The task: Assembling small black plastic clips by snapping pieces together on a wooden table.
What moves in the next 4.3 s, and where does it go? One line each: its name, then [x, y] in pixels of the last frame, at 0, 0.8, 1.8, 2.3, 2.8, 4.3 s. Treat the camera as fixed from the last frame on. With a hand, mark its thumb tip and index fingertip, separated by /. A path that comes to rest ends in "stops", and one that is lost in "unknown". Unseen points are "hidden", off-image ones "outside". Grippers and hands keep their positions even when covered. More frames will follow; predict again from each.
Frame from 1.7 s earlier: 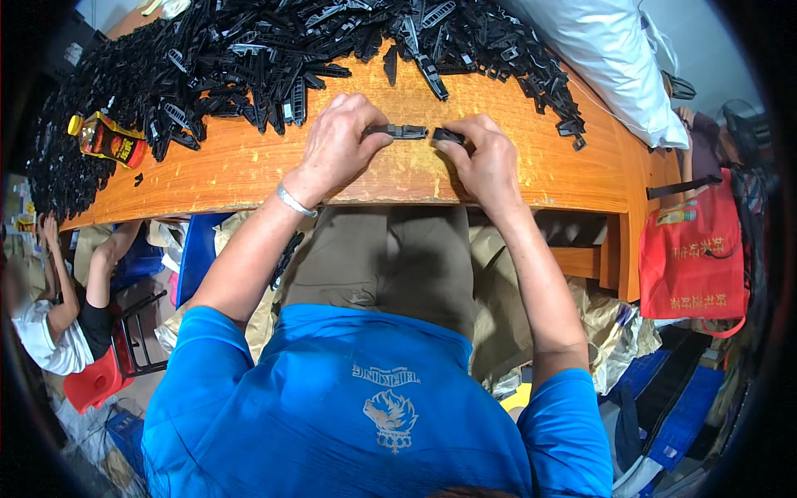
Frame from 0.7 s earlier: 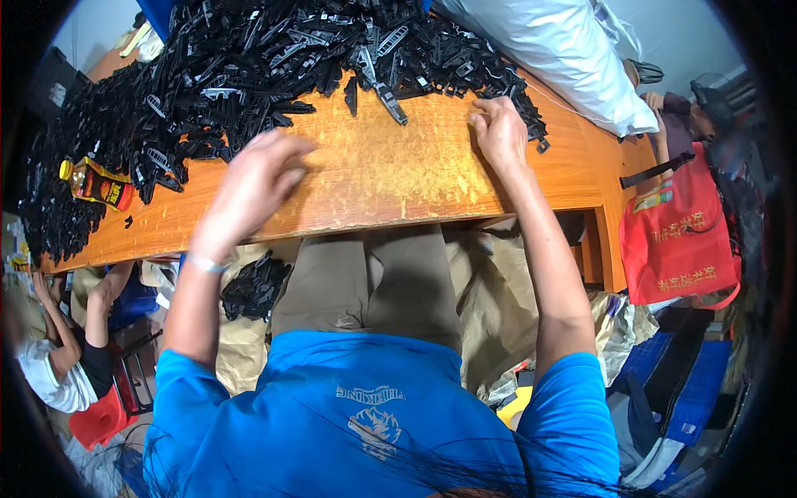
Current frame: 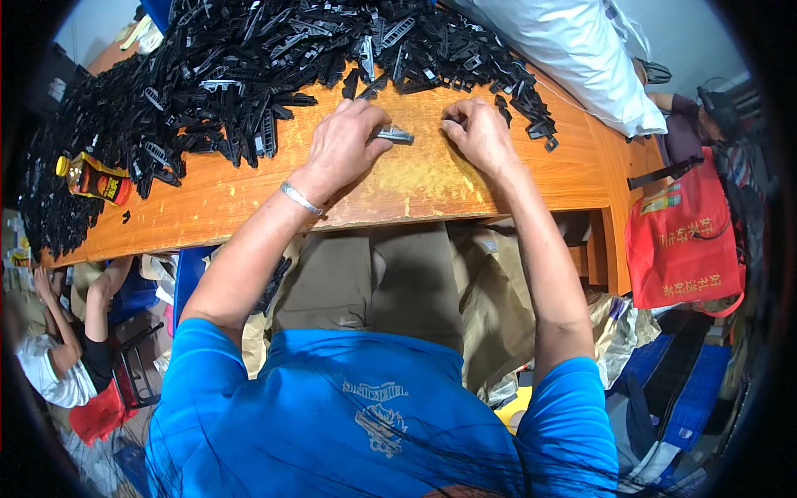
long black plastic clip body: [392, 134] [376, 160] [215, 268] hidden hidden hidden
small black plastic clip cap: [453, 118] [412, 155] hidden hidden hidden hidden
crumpled brown paper sack: [496, 305] [496, 305] [496, 305] [496, 305] [503, 304] [514, 304]
yellow plastic chair: [513, 408] [513, 408] [513, 408] [513, 408] [513, 408] [544, 376]
left hand: [385, 140]/[386, 123] [366, 167]/[362, 156] [214, 284]/[205, 276] [284, 329]/[283, 321] [298, 335]/[298, 328] [292, 289]/[295, 286]
right hand: [447, 124]/[453, 114] [411, 165]/[415, 150] [480, 229]/[477, 219] [444, 324]/[446, 318] [504, 317]/[507, 299] [456, 314]/[455, 311]

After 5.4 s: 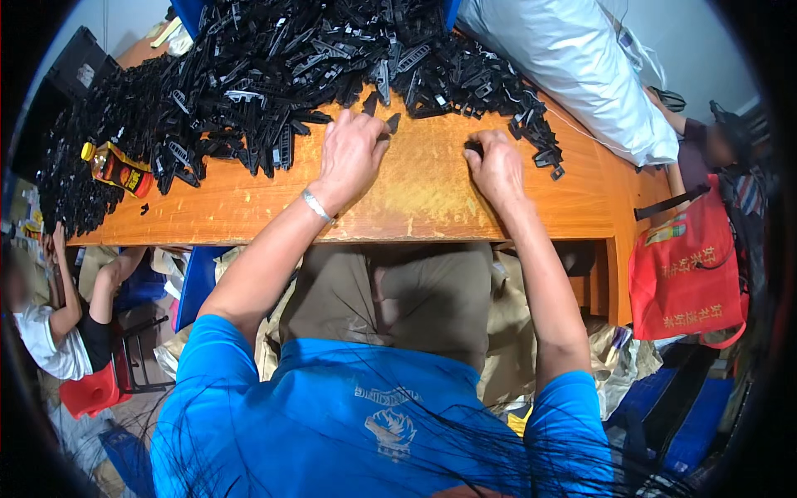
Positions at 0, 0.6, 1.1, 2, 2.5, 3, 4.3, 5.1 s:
long black plastic clip body: [390, 126] [371, 163] [362, 187] hidden hidden hidden hidden hidden
small black plastic clip cap: [473, 147] [443, 177] [397, 181] hidden hidden hidden hidden hidden
long black plastic clip body: [370, 103] [370, 103] [370, 103] [370, 103] [365, 108] [375, 113] [369, 173] hidden
small black plastic clip cap: hidden hidden hidden hidden hidden [448, 145] [400, 167] hidden
left hand: [384, 143]/[382, 130] [353, 165]/[371, 152] [354, 195]/[351, 181] [204, 267]/[202, 247] [368, 121]/[359, 105] [375, 131]/[365, 123] [365, 181]/[361, 170] [414, 109]/[426, 76]
right hand: [469, 152]/[476, 141] [430, 186]/[439, 170] [392, 192]/[397, 174] [539, 169]/[549, 155] [489, 144]/[495, 124] [448, 152]/[454, 142] [400, 174]/[399, 161] [448, 129]/[447, 126]

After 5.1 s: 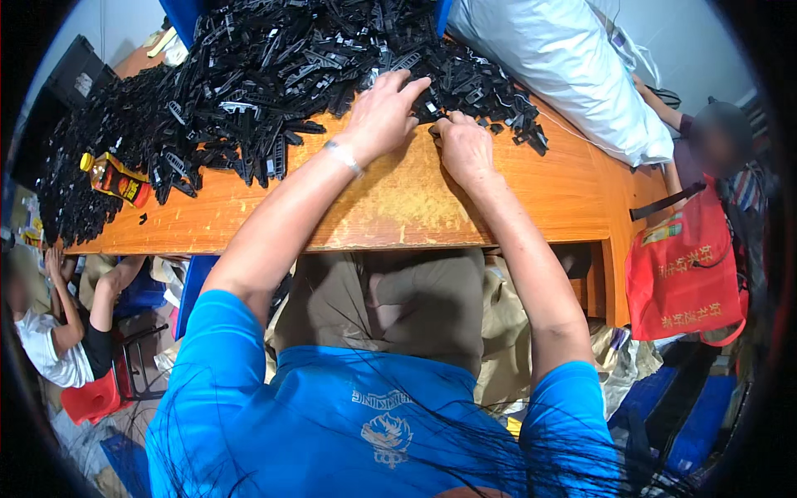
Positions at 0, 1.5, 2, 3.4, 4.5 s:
long black plastic clip body: hidden [383, 187] [362, 197] hidden hidden
small black plastic clip cap: hidden [417, 192] [391, 192] hidden hidden
long black plastic clip body: hidden [385, 130] [385, 130] [379, 197] [353, 198]
small black plastic clip cap: hidden [452, 158] [452, 158] [415, 188] [362, 196]
left hand: [408, 117]/[419, 83] [370, 187]/[376, 177] [355, 206]/[352, 191] [366, 205]/[359, 200] [347, 208]/[340, 198]
right hand: [442, 136]/[441, 133] [420, 200]/[426, 192] [392, 201]/[391, 186] [418, 196]/[415, 181] [361, 205]/[363, 194]

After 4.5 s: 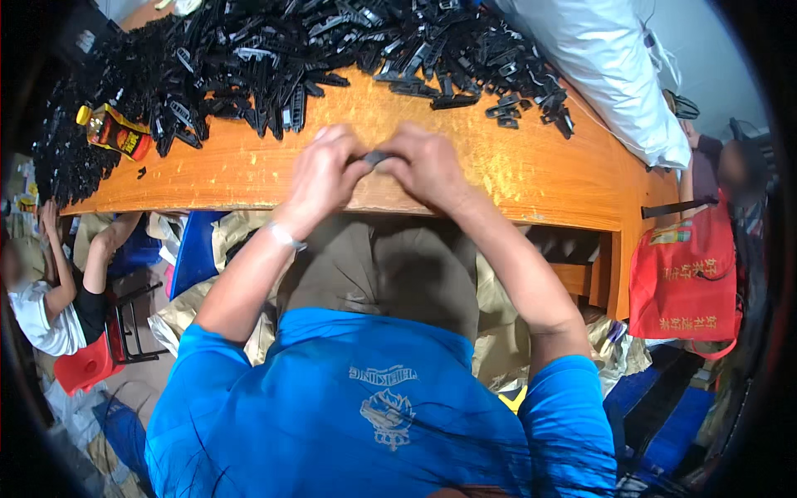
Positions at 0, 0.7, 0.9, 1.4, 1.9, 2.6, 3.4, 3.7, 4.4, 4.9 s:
long black plastic clip body: [455, 101] [461, 99] [462, 116] [443, 135] [423, 155] [280, 194] hidden hidden hidden hidden
small black plastic clip cap: hidden [508, 124] [499, 130] [480, 162] [450, 156] hidden hidden hidden hidden hidden
long black plastic clip body: hidden hidden hidden hidden [415, 89] [415, 89] [410, 124] [408, 142] [400, 147] [260, 203]
small black plastic clip cap: hidden hidden hidden hidden hidden hidden [483, 122] [465, 142] [430, 143] hidden
left hand: [364, 167]/[358, 156] [443, 106]/[441, 97] [445, 121]/[441, 114] [443, 131]/[451, 124] [413, 162]/[414, 146] [267, 202]/[269, 182] [416, 113]/[406, 102] [397, 152]/[397, 137] [392, 156]/[388, 145] [248, 200]/[253, 182]
right hand: [380, 166]/[382, 154] [505, 129]/[509, 127] [494, 136]/[499, 131] [480, 169]/[482, 159] [450, 165]/[450, 149] [424, 164]/[422, 150] [481, 128]/[486, 117] [466, 149]/[476, 138] [427, 153]/[428, 139] [408, 138]/[410, 129]

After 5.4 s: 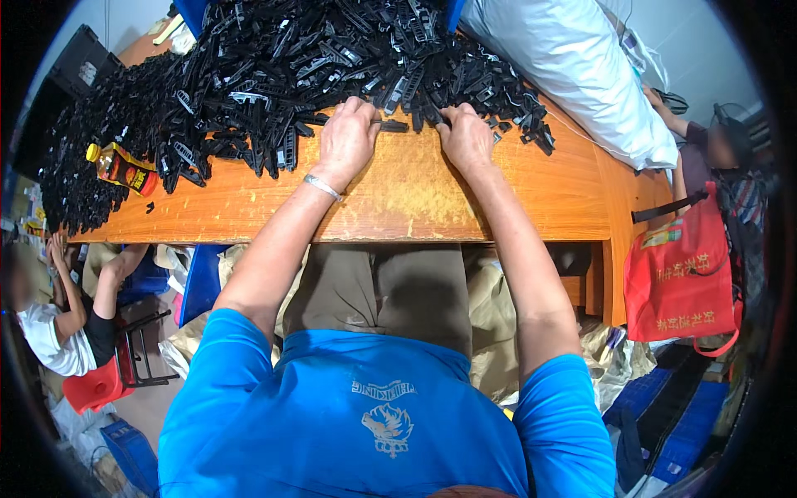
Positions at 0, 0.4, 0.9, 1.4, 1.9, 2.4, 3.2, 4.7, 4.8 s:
long black plastic clip body: [390, 126] [386, 156] [394, 184] [396, 183] [383, 189] [362, 183] [260, 213] stops
small black plastic clip cap: hidden [486, 128] [475, 160] [439, 183] [415, 182] [372, 182] hidden hidden hidden
long black plastic clip body: hidden hidden hidden hidden hidden hidden [432, 125] [373, 181] [372, 182]
small black plastic clip cap: hidden hidden hidden hidden hidden hidden [470, 133] [403, 178] [402, 177]
left hand: [375, 128]/[372, 120] [374, 168]/[370, 161] [382, 173]/[405, 160] [404, 189]/[394, 165] [374, 194]/[377, 173] [359, 194]/[351, 183] [429, 140]/[422, 122] [370, 189]/[364, 176] [370, 190]/[364, 178]
right hand: [439, 126]/[444, 113] [476, 133]/[479, 121] [478, 164]/[478, 154] [441, 188]/[444, 176] [418, 192]/[417, 177] [374, 194]/[374, 183] [471, 142]/[474, 131] [402, 187]/[402, 171] [400, 187]/[400, 170]

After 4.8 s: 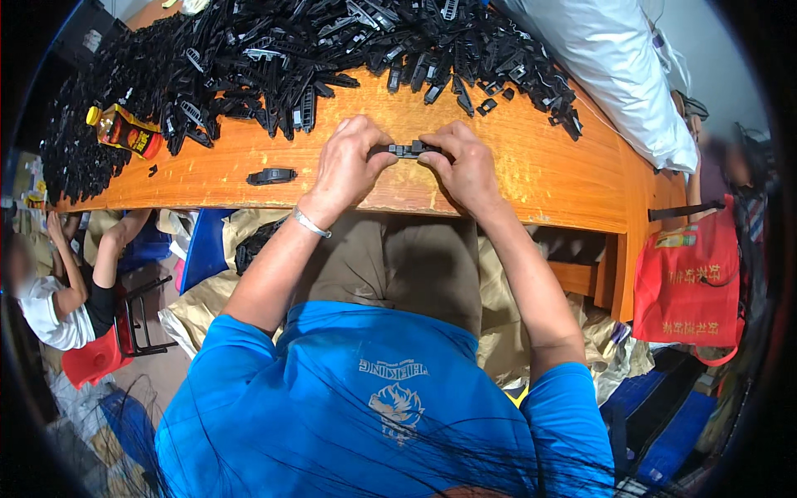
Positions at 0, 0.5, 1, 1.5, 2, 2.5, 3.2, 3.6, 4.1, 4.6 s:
long black plastic clip body: [396, 149] [347, 164] [332, 164] [317, 164] stops
long black plastic clip body: hidden hidden hidden [445, 132] [427, 129] [420, 132] [429, 165] stops
small black plastic clip cap: [486, 106] [486, 106] [492, 120] [482, 153] [449, 131] [424, 135] hidden hidden hidden hidden
long black plastic clip body: hidden hidden hidden hidden hidden hidden [444, 114] [442, 132] [435, 128] [439, 146]
small black plastic clip cap: hidden hidden hidden hidden hidden hidden [501, 117] [477, 133] [446, 127] hidden
left hand: [391, 158]/[386, 145] [331, 155]/[341, 139] [470, 113]/[469, 108] [425, 133]/[419, 124] [416, 140]/[415, 127] [404, 141]/[402, 131] [429, 118]/[418, 108] [424, 134]/[420, 123] [426, 133]/[423, 122] [447, 92]/[430, 88]
right hand: [423, 157]/[424, 140] [436, 138]/[436, 126] [491, 125]/[494, 114] [482, 156]/[490, 152] [446, 136]/[448, 124] [424, 143]/[429, 132] [490, 124]/[503, 114] [473, 141]/[477, 129] [444, 137]/[446, 125] [492, 103]/[492, 94]

